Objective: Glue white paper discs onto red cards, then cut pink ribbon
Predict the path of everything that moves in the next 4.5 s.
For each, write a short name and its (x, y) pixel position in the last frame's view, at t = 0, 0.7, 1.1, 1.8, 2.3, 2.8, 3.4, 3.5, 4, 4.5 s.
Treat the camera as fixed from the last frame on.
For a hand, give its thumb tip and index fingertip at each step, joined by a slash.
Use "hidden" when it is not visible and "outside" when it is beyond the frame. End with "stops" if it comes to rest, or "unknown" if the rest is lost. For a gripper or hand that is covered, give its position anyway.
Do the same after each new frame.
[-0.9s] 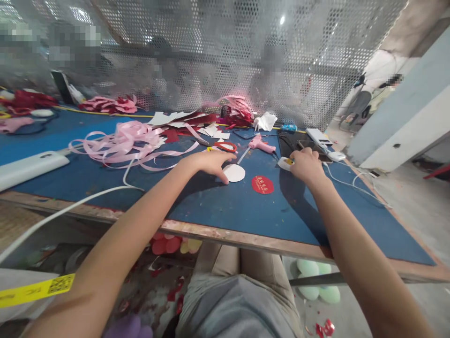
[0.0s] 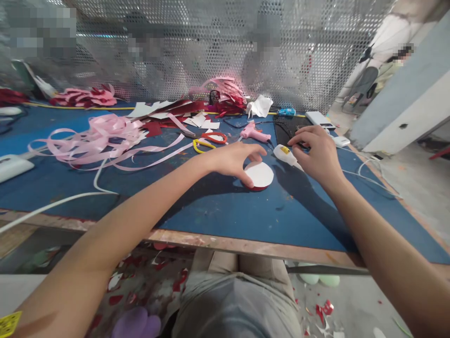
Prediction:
white paper disc: (259, 175) (255, 180) (257, 179) (262, 169) (265, 150) (259, 143) (261, 151) (261, 152) (263, 152) (245, 166)
round red card: (259, 188) hidden hidden hidden (265, 161) (259, 144) (261, 152) (261, 153) hidden hidden
left hand: (251, 188)/(266, 158) (245, 192)/(262, 166) (248, 191)/(264, 163) (256, 183)/(269, 152) (246, 125)/(250, 145) (250, 146)/(245, 138) (254, 154)/(249, 146) (254, 153)/(249, 147) (251, 152)/(248, 154) (234, 167)/(233, 173)
right hand: (295, 147)/(287, 146) (291, 151)/(283, 149) (272, 173)/(273, 175) (268, 174)/(275, 178) (287, 155)/(275, 151) (288, 140)/(283, 138) (269, 153)/(273, 158) (269, 153)/(273, 158) (272, 154)/(276, 157) (272, 163)/(269, 161)

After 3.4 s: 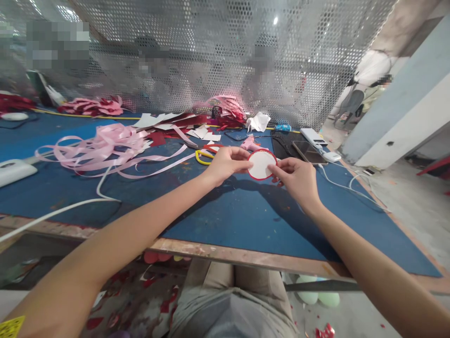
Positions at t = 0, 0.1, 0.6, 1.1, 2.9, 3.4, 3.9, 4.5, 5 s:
white paper disc: (262, 164) (262, 165) (263, 164) (247, 180) hidden (240, 176) (244, 181) stops
left hand: (254, 166)/(251, 159) (255, 165)/(250, 159) (252, 164)/(249, 166) (236, 177)/(234, 183) unknown
right hand: (269, 166)/(272, 170) (268, 166)/(272, 170) (271, 167)/(275, 170) (271, 174)/(268, 173) (264, 167)/(265, 167) (264, 169)/(264, 170) (264, 168)/(264, 169) (265, 165)/(267, 166) (267, 169)/(269, 165)

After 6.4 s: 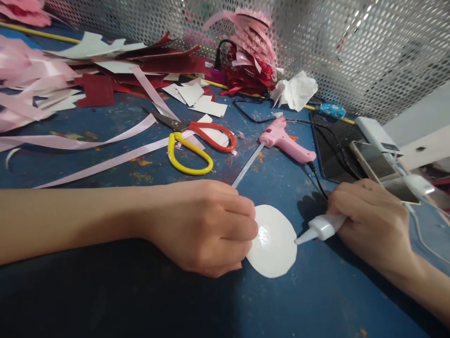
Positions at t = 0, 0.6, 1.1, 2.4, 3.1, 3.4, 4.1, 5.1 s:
small white glue bottle: (325, 226) (326, 235) hidden (321, 206) (322, 201) stops
white paper disc: (271, 241) (264, 236) (258, 232) (267, 221) (262, 218) (261, 217) (261, 216) hidden
small white handheld device: (418, 185) (418, 185) (418, 185) (418, 185) (409, 181) (405, 168) (411, 168) (410, 168)
right hand: (331, 201)/(336, 223) (342, 218)/(361, 247) (289, 236)/(310, 262) (329, 214)/(330, 203) (411, 190)/(408, 179) outside (421, 176)/(416, 176) (410, 179)/(402, 171)

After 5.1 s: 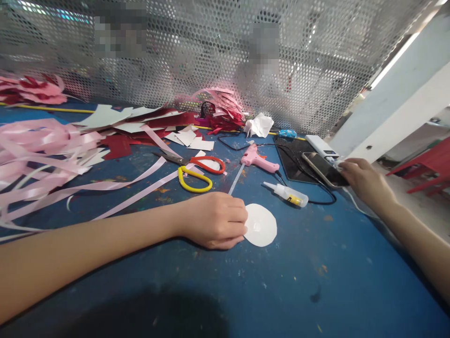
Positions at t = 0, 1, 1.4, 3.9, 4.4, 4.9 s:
small white handheld device: (340, 164) (346, 166) (353, 168) hidden (359, 163) (356, 160)
right hand: (342, 171)/(337, 167) (342, 167)/(343, 161) (343, 167)/(345, 161) unknown

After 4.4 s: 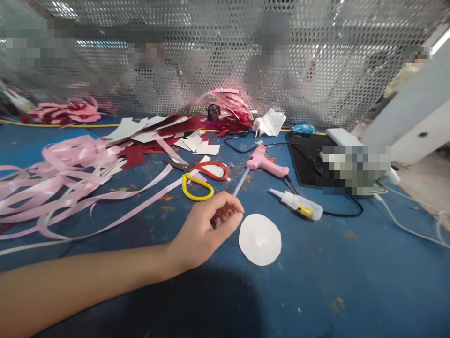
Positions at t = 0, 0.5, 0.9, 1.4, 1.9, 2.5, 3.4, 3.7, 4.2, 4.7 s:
small white handheld device: (390, 175) (388, 166) (387, 162) (374, 160) (373, 160) (374, 163) (375, 163) (376, 165) (381, 169) hidden
left hand: (239, 215)/(240, 217) (241, 211)/(240, 214) (242, 211)/(241, 214) (244, 212)/(242, 216) (244, 213)/(242, 216) (244, 212)/(242, 216) (244, 212)/(242, 216) (244, 214)/(243, 217) (245, 215)/(244, 217) (228, 200)/(231, 202)

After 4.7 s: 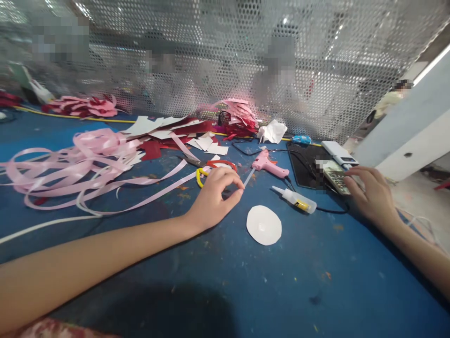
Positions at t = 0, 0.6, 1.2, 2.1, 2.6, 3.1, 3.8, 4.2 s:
red and yellow scissors: (204, 169) (204, 169) (204, 169) (222, 166) (244, 153) (232, 160) stops
long pink ribbon: (86, 167) (86, 167) (86, 167) (83, 176) (85, 178) (79, 175) (84, 175) (80, 176)
left hand: (239, 189)/(241, 190) (191, 165)/(192, 162) (145, 146)/(150, 148) (174, 183)/(179, 183) (186, 184)/(190, 179) (191, 173)/(191, 178) (203, 176)/(202, 174) (206, 184)/(203, 179)
right hand: (345, 179)/(342, 174) (336, 184)/(339, 175) unknown

